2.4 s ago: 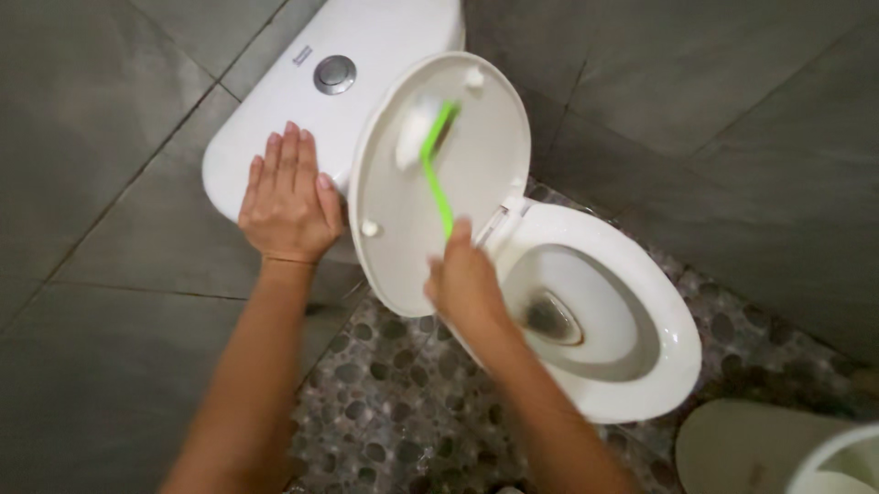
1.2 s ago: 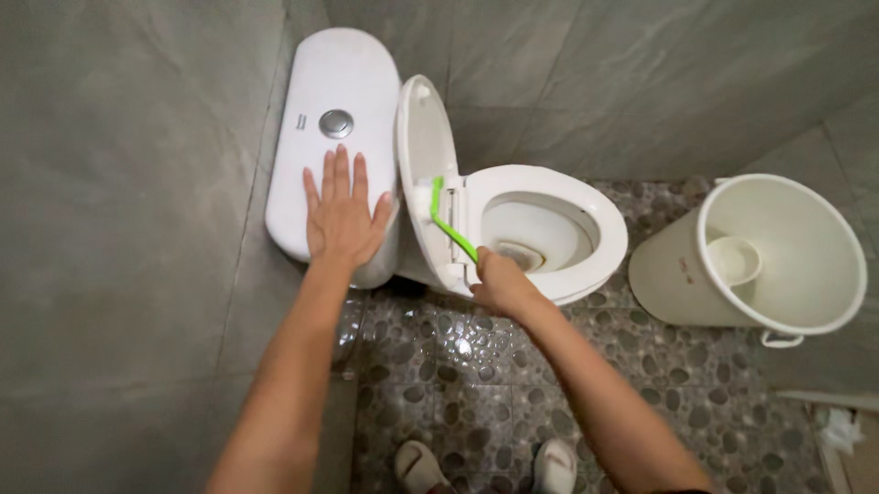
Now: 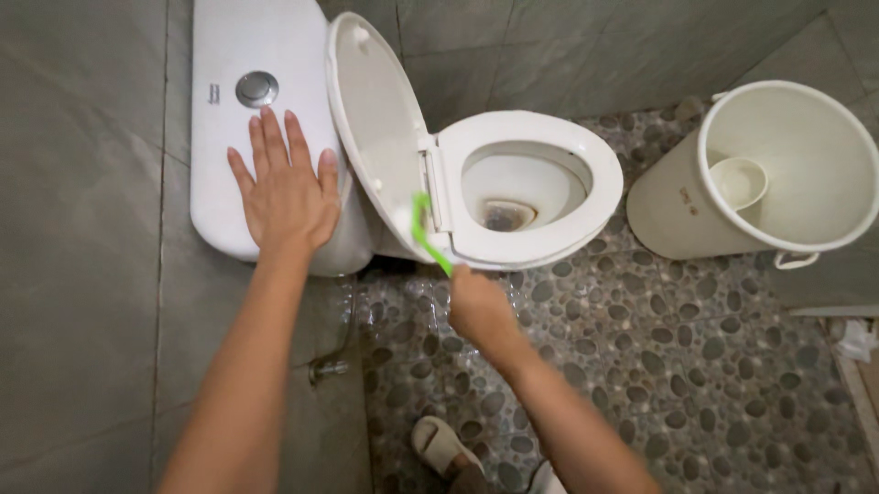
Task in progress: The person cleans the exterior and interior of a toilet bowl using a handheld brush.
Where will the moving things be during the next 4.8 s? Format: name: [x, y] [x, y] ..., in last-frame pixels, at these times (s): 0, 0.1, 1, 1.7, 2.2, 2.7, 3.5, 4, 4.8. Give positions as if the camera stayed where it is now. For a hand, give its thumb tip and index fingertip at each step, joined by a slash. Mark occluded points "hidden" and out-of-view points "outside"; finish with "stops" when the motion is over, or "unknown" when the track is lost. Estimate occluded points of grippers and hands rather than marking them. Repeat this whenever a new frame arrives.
green toilet brush: [423, 242] [434, 250] [436, 235] [401, 106] [398, 70] [383, 65] [420, 113] [426, 102] [420, 114]
right hand: [462, 291]/[461, 279] [465, 300]/[466, 282] [467, 283]/[470, 270] [430, 169]/[435, 161] [427, 132]/[435, 144] [421, 130]/[425, 130] [427, 156]/[436, 162] [438, 150]/[442, 149] [436, 167]/[441, 175]

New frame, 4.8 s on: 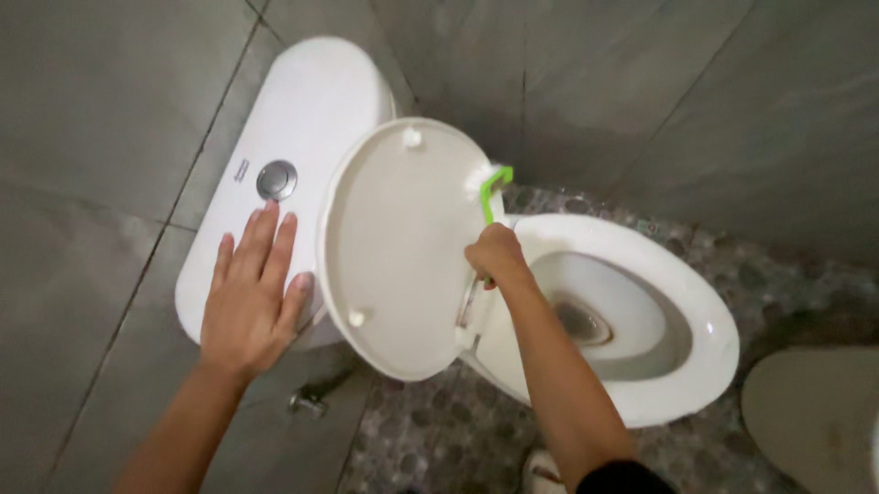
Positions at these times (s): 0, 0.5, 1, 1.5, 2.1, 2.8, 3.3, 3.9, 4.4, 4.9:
green toilet brush: [485, 196] [508, 248] [490, 262] [486, 257] [484, 265] [483, 271] [493, 263] [484, 270] [488, 261] [497, 259]
left hand: [303, 275]/[286, 217] [307, 276]/[284, 215] [291, 212]/[275, 157] [289, 209]/[274, 156] [290, 207]/[284, 157] [292, 207]/[286, 157] [295, 207]/[285, 157] [298, 200]/[283, 152] [298, 203]/[277, 154] [305, 204]/[283, 152]
right hand: [479, 257]/[482, 267] [512, 297]/[527, 279] [492, 299]/[499, 300] [488, 294]/[493, 292] [485, 306]/[494, 300] [486, 317]/[489, 312] [493, 303]/[498, 300] [489, 313]/[492, 311] [495, 301]/[499, 303] [501, 299]/[507, 300]

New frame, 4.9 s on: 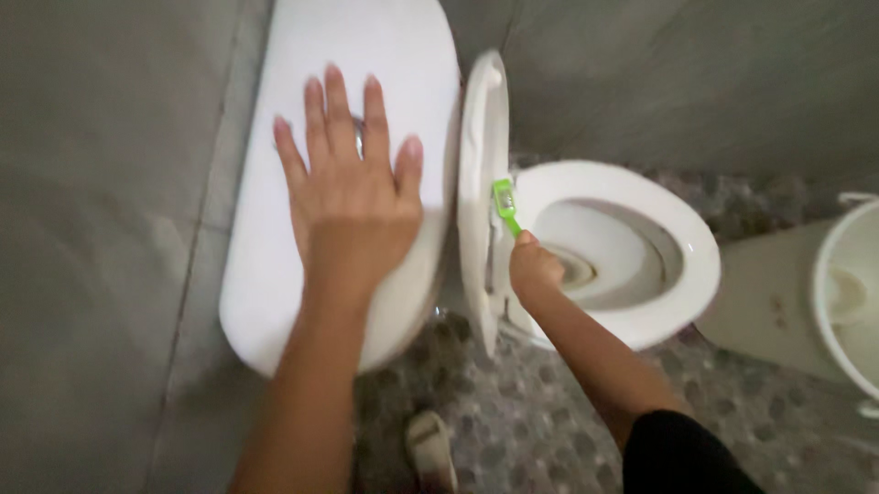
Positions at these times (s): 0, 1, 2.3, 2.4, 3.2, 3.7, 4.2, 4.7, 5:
green toilet brush: [507, 214] [519, 205] [498, 290] [498, 273] [506, 291] [493, 287] [493, 279] [487, 238] [488, 213]
left hand: [407, 142]/[364, 79] [437, 217]/[352, 152] [430, 224]/[343, 168] stops
right hand: [520, 253]/[523, 254] [540, 244]/[542, 238] [525, 313]/[523, 316] [522, 303]/[522, 304] [530, 359]/[544, 326] [522, 339]/[530, 323] [522, 341]/[530, 323] [501, 289]/[516, 275] [504, 266]/[514, 256]

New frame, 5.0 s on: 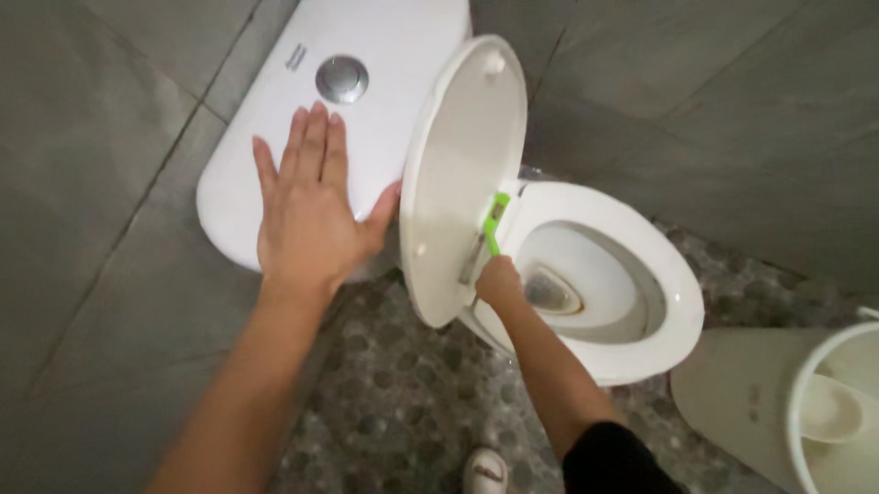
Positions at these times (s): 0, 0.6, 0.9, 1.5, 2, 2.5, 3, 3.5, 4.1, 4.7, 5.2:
green toilet brush: [490, 229] [492, 241] [479, 269] [475, 269] [496, 231] [482, 251] [476, 264] [484, 229] [466, 279] [501, 265] [479, 276]
right hand: [489, 283]/[502, 277] [483, 294]/[490, 289] [472, 314]/[485, 311] [465, 320]/[479, 317] [492, 268]/[511, 280] [499, 294]/[507, 287] [497, 295]/[500, 299] [482, 270]/[481, 273] [482, 308]/[486, 310] [503, 295]/[526, 283] [502, 305]/[510, 297]

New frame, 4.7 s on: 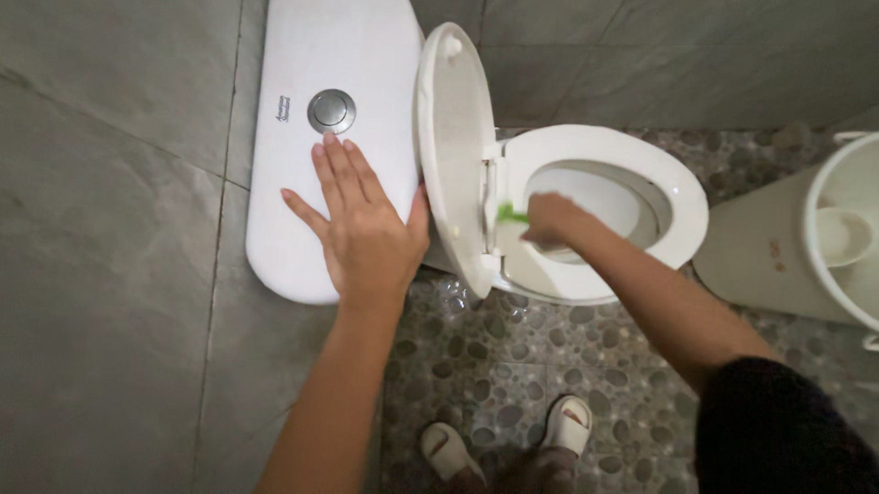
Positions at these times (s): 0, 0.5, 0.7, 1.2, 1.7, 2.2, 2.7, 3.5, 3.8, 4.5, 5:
green toilet brush: [511, 215] [497, 232] [499, 231] [502, 233] [500, 190] [496, 229] [524, 234] [459, 179] [502, 140] [475, 67] [489, 113]
left hand: [420, 194]/[343, 146] [417, 190]/[339, 144] [417, 188]/[338, 143] [416, 191]/[339, 144] [420, 183]/[340, 139] [422, 180]/[342, 134] [424, 182]/[356, 126] [420, 175]/[357, 120] [423, 171]/[358, 119] [423, 171]/[358, 123] [427, 165]/[359, 116]
right hand: [525, 240]/[540, 222] [529, 248]/[532, 239] [532, 245]/[542, 231] [532, 247]/[539, 233] [536, 212]/[537, 212] [537, 265]/[539, 248] [549, 290]/[555, 272] [491, 259]/[500, 223] [506, 193]/[512, 184] [495, 165]/[504, 139] [496, 179]/[504, 160]

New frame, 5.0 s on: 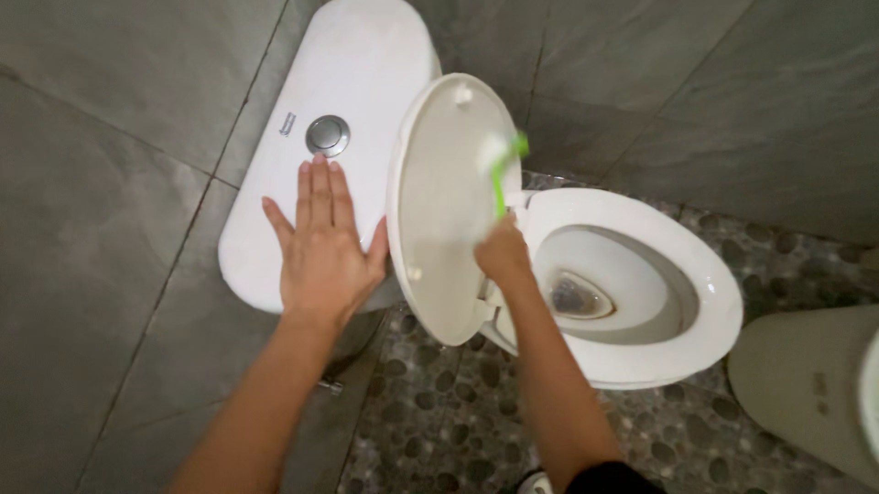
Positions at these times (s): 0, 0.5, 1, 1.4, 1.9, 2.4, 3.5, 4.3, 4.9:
green toilet brush: [496, 176] [511, 197] [502, 213] [498, 162] [489, 150] [470, 184] [459, 280] [438, 204] [444, 221]
left hand: [385, 223]/[331, 167] [387, 227]/[336, 171] [387, 226]/[334, 169] [390, 226]/[342, 171] [388, 228]/[340, 172] [383, 229]/[338, 172] [375, 235]/[328, 187] stops
right hand: [487, 240]/[503, 223] [503, 254]/[518, 242] [496, 273]/[515, 251] [501, 247]/[514, 228] [494, 240]/[515, 211] [480, 277]/[495, 252] [468, 365]/[492, 330] [463, 313]/[476, 294] [463, 322]/[481, 292]

